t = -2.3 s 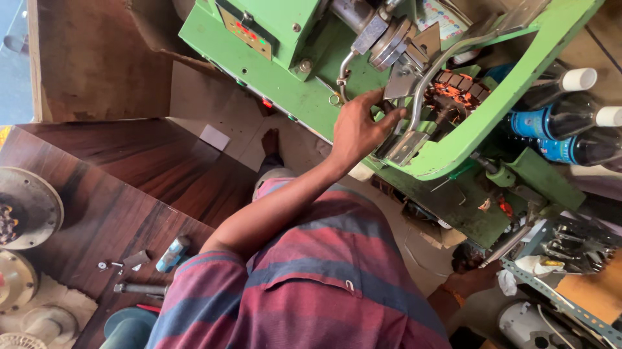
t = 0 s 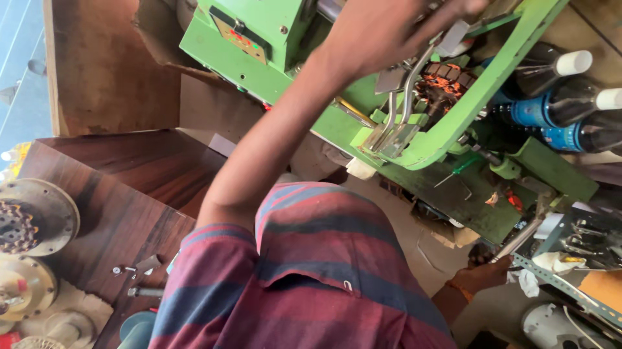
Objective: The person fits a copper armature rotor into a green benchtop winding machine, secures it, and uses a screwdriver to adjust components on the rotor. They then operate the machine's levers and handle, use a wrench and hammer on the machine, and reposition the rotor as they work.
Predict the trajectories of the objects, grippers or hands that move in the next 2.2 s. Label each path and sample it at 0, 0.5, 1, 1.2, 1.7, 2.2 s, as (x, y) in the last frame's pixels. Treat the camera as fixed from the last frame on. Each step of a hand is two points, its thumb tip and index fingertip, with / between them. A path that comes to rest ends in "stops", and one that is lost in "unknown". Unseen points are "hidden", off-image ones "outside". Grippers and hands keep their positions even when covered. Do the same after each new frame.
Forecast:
metal rotating winding head with curved flyer arm: hidden (369, 27) (360, 24) (350, 18) (366, 14) (366, 27)
left hand: (455, 19)/(455, 7) (398, 120)/(366, 107) (399, 20)/(402, 18) outside (384, 30)/(401, 28) (363, 108)/(376, 111)

